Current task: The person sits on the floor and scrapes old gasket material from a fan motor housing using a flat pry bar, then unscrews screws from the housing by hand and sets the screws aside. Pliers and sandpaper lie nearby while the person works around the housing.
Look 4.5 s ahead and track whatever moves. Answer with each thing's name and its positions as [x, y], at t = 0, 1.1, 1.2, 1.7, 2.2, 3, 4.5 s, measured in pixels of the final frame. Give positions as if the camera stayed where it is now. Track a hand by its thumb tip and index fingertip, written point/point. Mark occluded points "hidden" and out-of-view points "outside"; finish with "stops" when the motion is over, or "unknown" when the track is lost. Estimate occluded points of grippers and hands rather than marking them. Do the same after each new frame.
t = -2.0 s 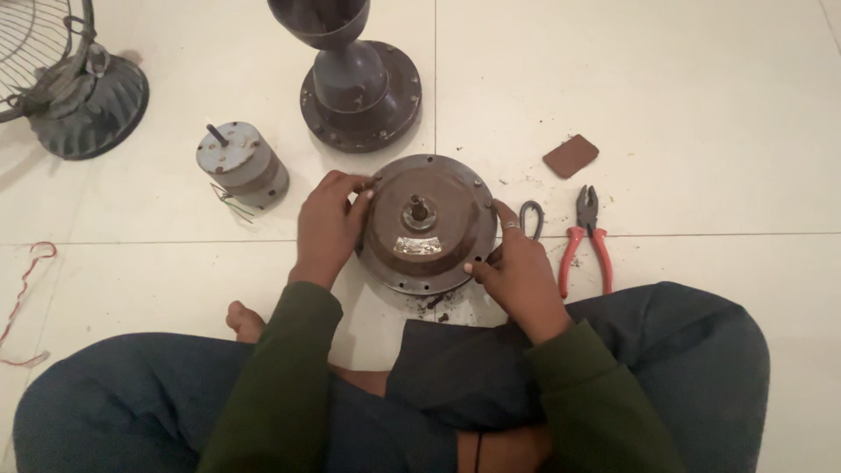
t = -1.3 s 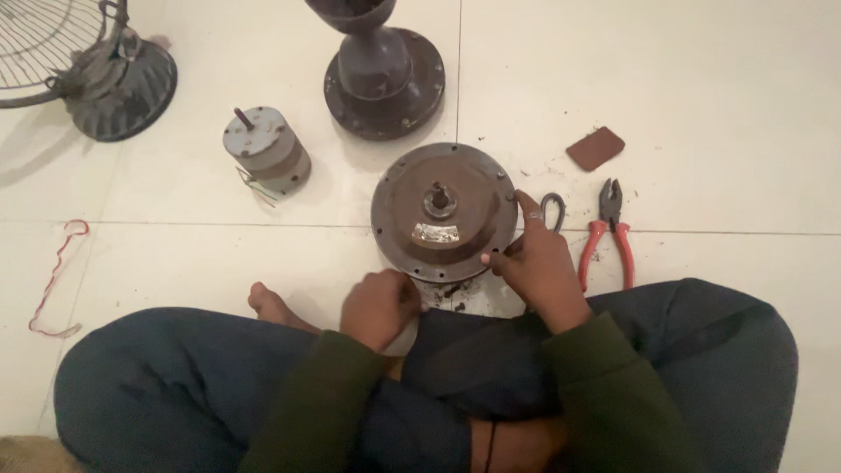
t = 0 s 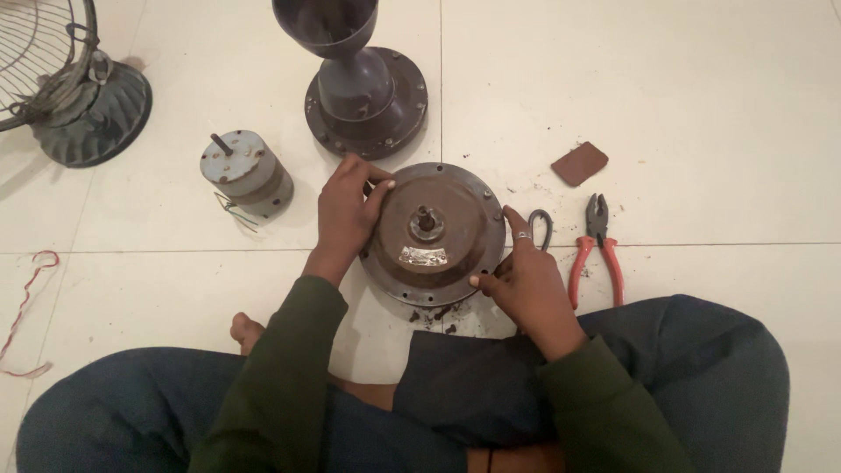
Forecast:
left hand: [391, 182]/[385, 180] [389, 184]/[382, 181] [388, 182]/[371, 190] [385, 188]/[390, 178] [391, 183]/[379, 182] [385, 187]/[386, 176] [398, 178]/[391, 169]
right hand: [473, 282]/[509, 208] [475, 281]/[510, 209] [475, 282]/[509, 208] [473, 283]/[503, 210] [471, 283]/[503, 209] [478, 287]/[505, 211] [707, 318]/[685, 276]

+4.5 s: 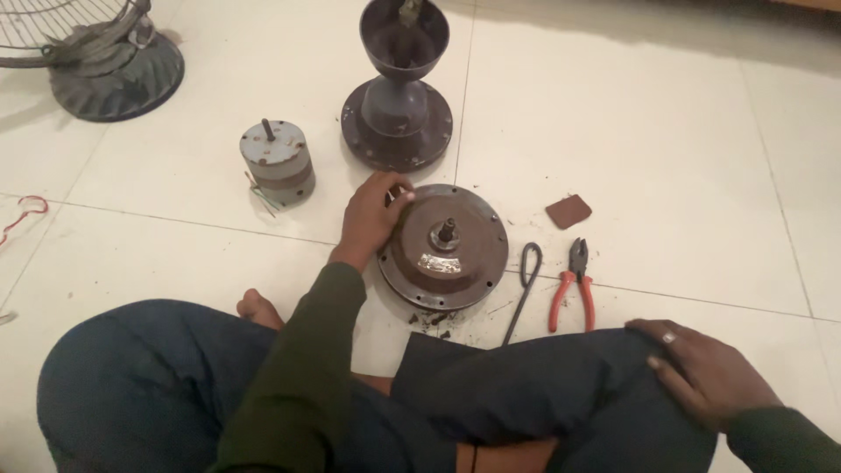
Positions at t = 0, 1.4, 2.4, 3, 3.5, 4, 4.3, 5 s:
left hand: [412, 196]/[407, 188] [412, 196]/[393, 194] [412, 197]/[388, 198] [412, 195]/[406, 185] [413, 195]/[393, 192] [414, 196]/[391, 189] [409, 194]/[409, 189] [408, 195]/[409, 189]
right hand: [652, 358]/[637, 323] [479, 275]/[507, 217] stops

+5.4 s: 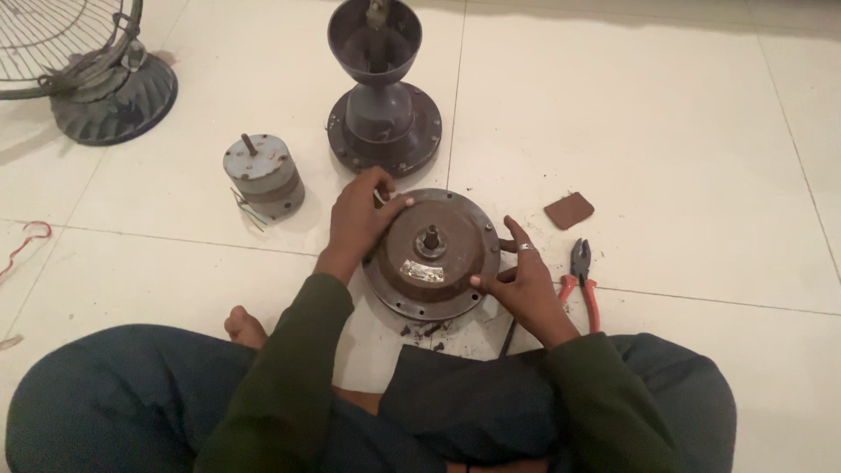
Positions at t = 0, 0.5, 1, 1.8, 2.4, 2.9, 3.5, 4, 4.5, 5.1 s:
left hand: [409, 202]/[388, 195] [412, 199]/[389, 199] [410, 198]/[384, 204] [412, 199]/[396, 199] [408, 203]/[384, 201] [411, 201]/[395, 196] [406, 204]/[404, 195] [405, 201]/[408, 187] [407, 203]/[409, 189] [406, 202]/[392, 199]

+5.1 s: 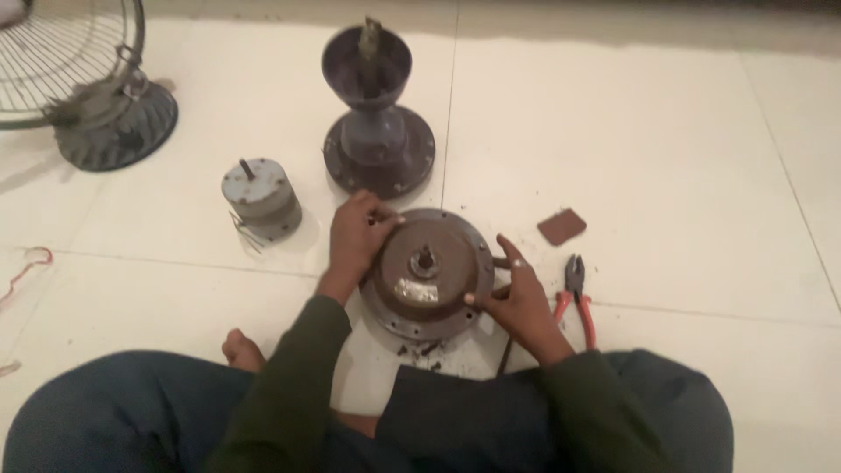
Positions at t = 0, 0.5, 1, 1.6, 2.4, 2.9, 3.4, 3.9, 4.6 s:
round brown fan motor housing: [426, 275] [426, 275] [426, 275] [426, 275] [427, 267] [430, 265] [436, 247] stops
long dark screw: [390, 217] [392, 211] [384, 299] [375, 391] [375, 391] [375, 391] [375, 391] [375, 391] hidden
left hand: [401, 221]/[387, 218] [402, 222]/[403, 189] [349, 171]/[339, 194] [360, 316]/[363, 330] [368, 255]/[366, 252] [367, 255]/[375, 253] [373, 210]/[382, 210] [366, 213]/[367, 207] [373, 246]/[373, 237]
right hand: [469, 297]/[504, 234] [466, 299]/[502, 234] [466, 298]/[503, 233] [465, 296]/[502, 231] [477, 288]/[510, 246] [484, 282]/[496, 255] [482, 283]/[486, 245] [467, 291]/[475, 256] [466, 288]/[473, 248]

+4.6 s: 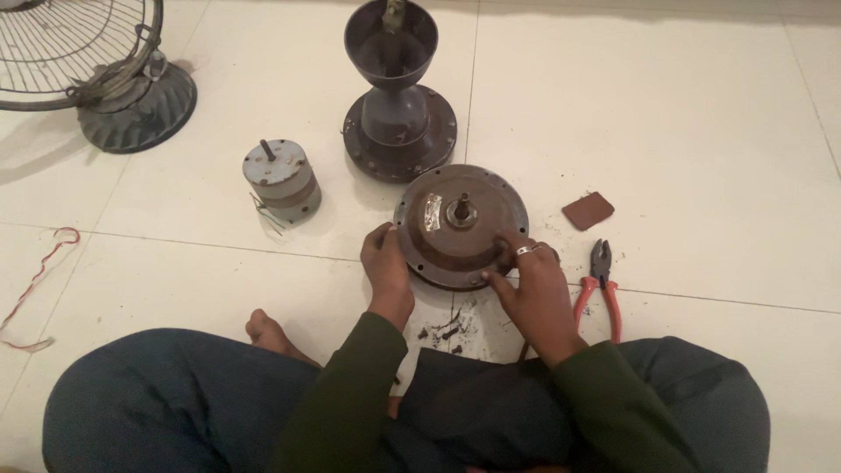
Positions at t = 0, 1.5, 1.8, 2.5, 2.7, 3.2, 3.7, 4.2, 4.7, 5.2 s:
long dark screw: hidden hidden hidden hidden hidden hidden [410, 341] [390, 336] [369, 331] [369, 331]
left hand: [392, 229]/[392, 221] [474, 288]/[467, 278] [477, 288]/[470, 277] [477, 290]/[470, 276] [481, 288]/[473, 274] [486, 285]/[480, 270] [481, 285]/[475, 272] [483, 285]/[478, 271] [492, 286]/[494, 269] [502, 289]/[498, 268]
right hand: [488, 273]/[496, 232] [508, 322]/[504, 305] [493, 320]/[490, 307] [369, 385]/[375, 370] [417, 358]/[406, 346] [456, 352]/[436, 329] [434, 333]/[431, 322] [397, 317]/[400, 286] [389, 317]/[395, 281] [412, 339]/[421, 293]

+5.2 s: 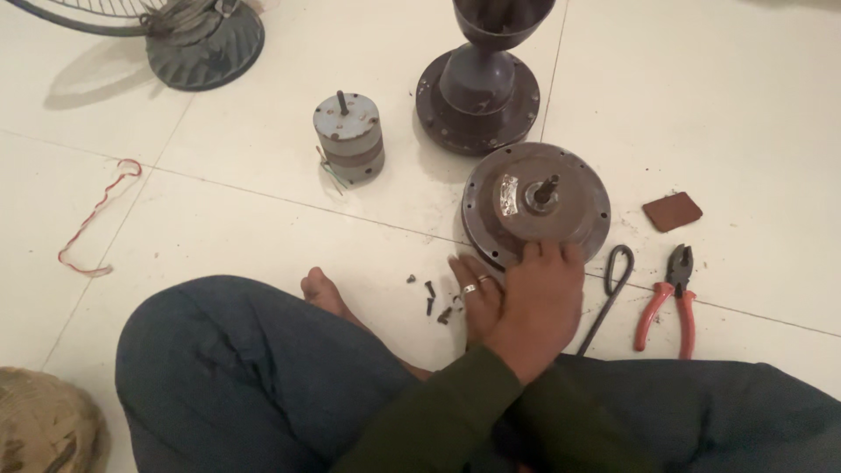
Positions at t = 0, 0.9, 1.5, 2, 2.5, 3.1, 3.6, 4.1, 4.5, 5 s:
metal pry bar with loop handle: [611, 298] [627, 306] [643, 299] stops
left hand: [566, 283]/[566, 261] [561, 274]/[565, 261] [547, 270]/[547, 264] [554, 275]/[544, 265] [541, 276]/[539, 263] [543, 270]/[524, 263] [545, 273]/[537, 263] [548, 277]/[529, 261] [549, 275]/[537, 264] [541, 277]/[529, 257]
right hand: [455, 320]/[468, 275] [534, 355]/[560, 370] [585, 270]/[587, 257] [562, 259]/[580, 239] [560, 260]/[578, 240] [557, 260]/[575, 238] stops

